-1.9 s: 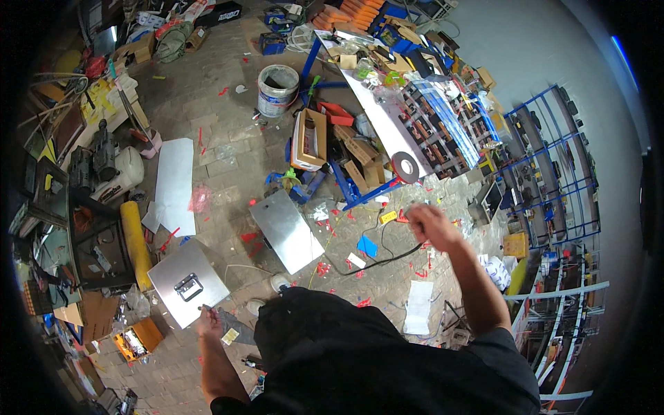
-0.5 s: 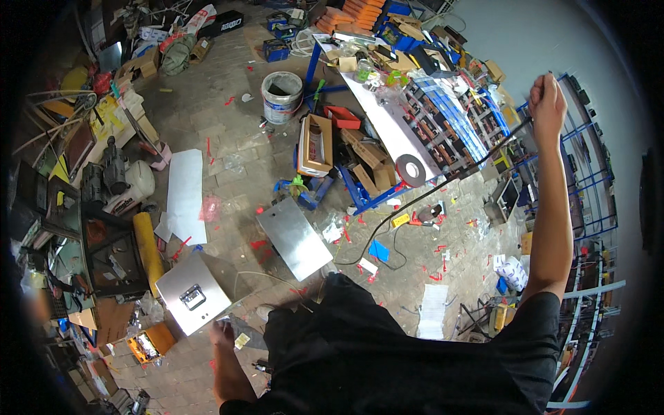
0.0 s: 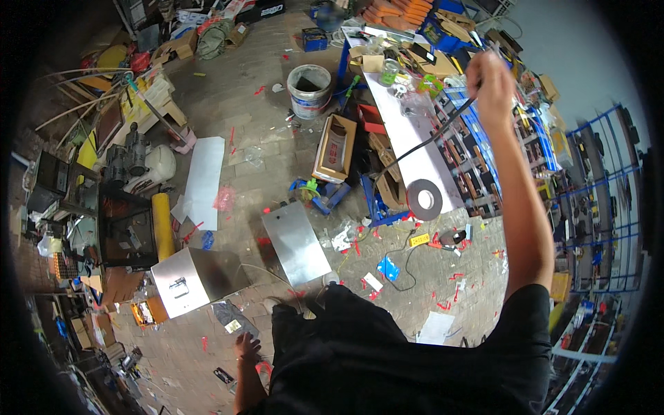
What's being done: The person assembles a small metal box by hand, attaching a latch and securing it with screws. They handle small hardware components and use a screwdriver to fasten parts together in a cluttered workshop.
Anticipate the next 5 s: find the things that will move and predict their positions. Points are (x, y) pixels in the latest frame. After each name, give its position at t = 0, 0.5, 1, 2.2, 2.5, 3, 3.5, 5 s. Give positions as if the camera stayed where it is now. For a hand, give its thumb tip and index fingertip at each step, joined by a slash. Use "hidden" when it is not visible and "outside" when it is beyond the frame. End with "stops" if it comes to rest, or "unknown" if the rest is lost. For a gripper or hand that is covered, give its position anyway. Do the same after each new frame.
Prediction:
long black foam strip: (417, 147) hidden hidden (366, 236) stops
left hand: (246, 333)/(247, 333) (255, 334)/(255, 334) (251, 343)/(253, 345) (274, 289)/(271, 286) (294, 263)/(291, 263) (320, 272)/(319, 274) (433, 265)/(430, 265) (551, 175)/(551, 169)
right hand: (487, 55)/(471, 67) (397, 185)/(395, 190) (371, 263)/(374, 264) (413, 313)/(409, 314) (406, 332)/(402, 333) (400, 357)/(397, 359) (467, 342)/(465, 342) (553, 198)/(552, 197)

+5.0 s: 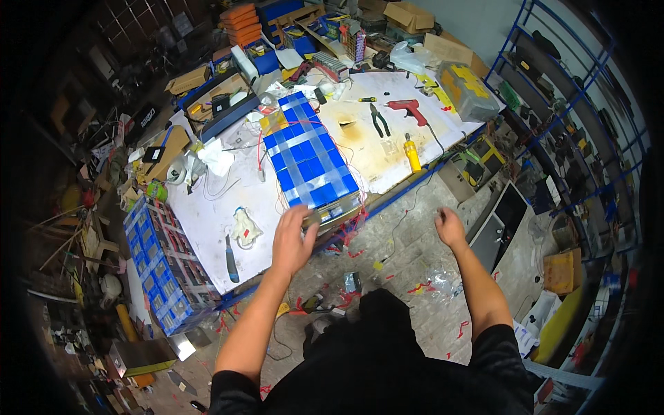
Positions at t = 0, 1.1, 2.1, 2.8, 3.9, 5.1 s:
black and yellow screwdriver: (365, 100) hidden (316, 295) (170, 374) (125, 376) (126, 370)
left hand: (315, 227)/(309, 213) (325, 183)/(315, 166) (264, 349)/(264, 342) (219, 414)/(222, 411) (141, 398)/(144, 396) (132, 372)/(133, 373)
right hand: (438, 218)/(441, 212) (358, 109)/(356, 108) (302, 245)/(305, 250) (169, 372)/(181, 376) (120, 374)/(127, 372) (127, 369)/(131, 367)

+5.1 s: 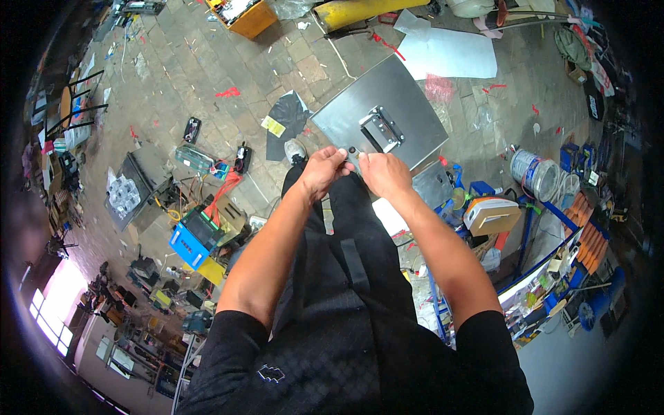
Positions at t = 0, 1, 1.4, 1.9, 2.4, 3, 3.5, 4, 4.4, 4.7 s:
black and yellow screwdriver: (361, 158) (356, 159) (354, 165) (355, 164) (363, 159) (353, 158) stops
left hand: (344, 149)/(346, 157) (346, 153)/(346, 160) (353, 150)/(348, 163) (353, 150)/(351, 159) (348, 150)/(343, 158) (340, 142)/(340, 156) (340, 143)/(341, 157) (344, 150)/(341, 158) (343, 154)/(343, 141) (345, 153)/(342, 140)
right hand: (364, 156)/(372, 169) (361, 159)/(373, 170) (355, 167)/(370, 176) (357, 169)/(372, 175) (364, 162)/(374, 172) (356, 163)/(354, 184) (352, 161)/(353, 174) (352, 159)/(352, 175) (350, 157)/(350, 180) (355, 158)/(358, 178)

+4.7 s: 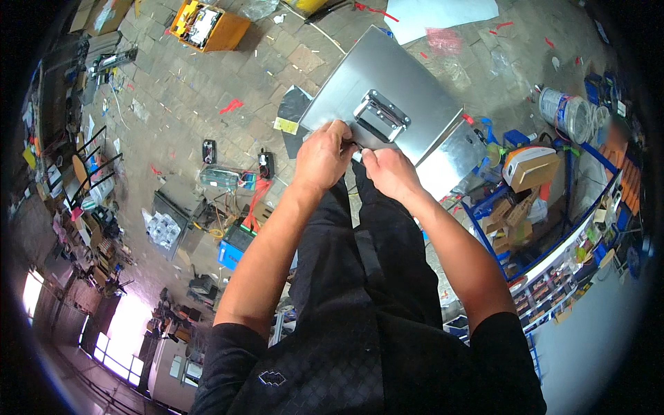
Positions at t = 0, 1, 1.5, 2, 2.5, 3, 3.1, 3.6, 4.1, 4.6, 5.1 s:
black and yellow screwdriver: (360, 148) (352, 151) (351, 153) (362, 152) (354, 150) (353, 152) (355, 151) (360, 151) (355, 154) (384, 193) (370, 153)
small black ring grommet: hidden hidden hidden hidden hidden (343, 144) (346, 143) (353, 144) (350, 144) (353, 145) (357, 143)
left hand: (352, 150)/(345, 137) (349, 155)/(345, 146) (347, 155)/(342, 148) (351, 152)/(344, 147) (344, 153)/(339, 149) (337, 141)/(339, 149) (337, 139)/(346, 149) (343, 140)/(349, 151) (347, 146)/(347, 155) (352, 147)/(350, 154) (357, 146)/(355, 151)
right hand: (365, 151)/(375, 169) (360, 154)/(377, 162) (359, 156)/(375, 164) (367, 153)/(380, 164) (361, 156)/(375, 165) (357, 154)/(372, 167) (358, 153)/(371, 168) (363, 151)/(374, 169) (355, 150)/(364, 173) (351, 150)/(356, 175) (372, 154)/(377, 171)

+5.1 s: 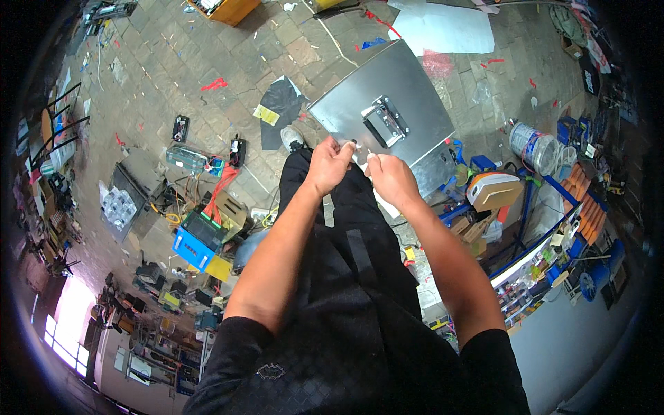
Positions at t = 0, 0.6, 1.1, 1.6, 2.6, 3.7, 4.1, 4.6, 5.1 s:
black and yellow screwdriver: (368, 154) (359, 151) (361, 150) (360, 148) (357, 148) hidden hidden (368, 266) (304, 291)
small black ring grommet: (353, 142) (352, 144) (354, 143) (354, 142) (355, 142) (338, 153) (318, 176) (320, 220) (247, 233)
left hand: (354, 144)/(350, 149) (354, 144)/(349, 150) (354, 145)/(353, 149) (354, 145)/(355, 147) (351, 143)/(356, 146) (335, 153)/(339, 150) (315, 179)/(317, 172) (319, 230)/(308, 219) (253, 245)/(241, 230)
right hand: (372, 154)/(371, 172) (364, 151)/(370, 163) (366, 151)/(372, 166) (365, 146)/(374, 164) (361, 148)/(368, 164) (382, 146)/(378, 162) (374, 161)/(374, 166) (330, 223)/(319, 210) (247, 235)/(256, 229)

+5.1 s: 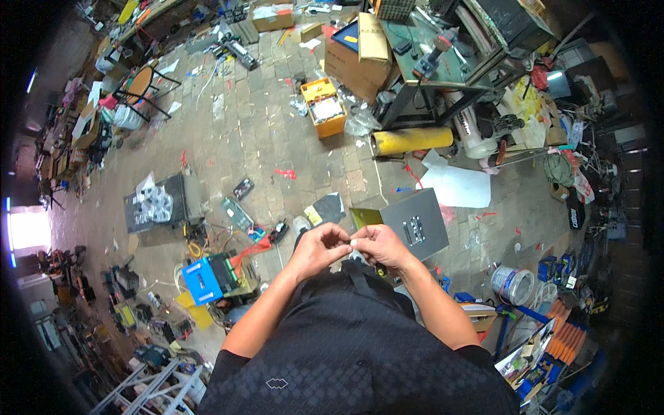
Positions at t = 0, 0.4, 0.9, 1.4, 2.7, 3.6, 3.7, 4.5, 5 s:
black and yellow screwdriver: (380, 268) (314, 227) (297, 184) (333, 83) (350, 23) (403, 29) stops
small black ring grommet: (350, 243) (290, 203) (276, 164) (316, 77) (341, 17) (343, 14) (346, 14) (350, 78) (356, 169)
left hand: (350, 249)/(346, 241) (288, 208)/(288, 205) (275, 161)/(278, 162) (314, 81)/(316, 77) (336, 17)/(336, 18) (344, 12)/(345, 16) (346, 12)/(347, 16) (347, 73)/(349, 80) (359, 161)/(351, 172)
right hand: (352, 242)/(353, 244) (292, 202)/(295, 209) (278, 163)/(281, 167) (318, 76)/(316, 81) (354, 22)/(351, 27) (395, 28)/(397, 29) (386, 24)/(385, 23) (348, 78)/(349, 81) (353, 177)/(358, 175)

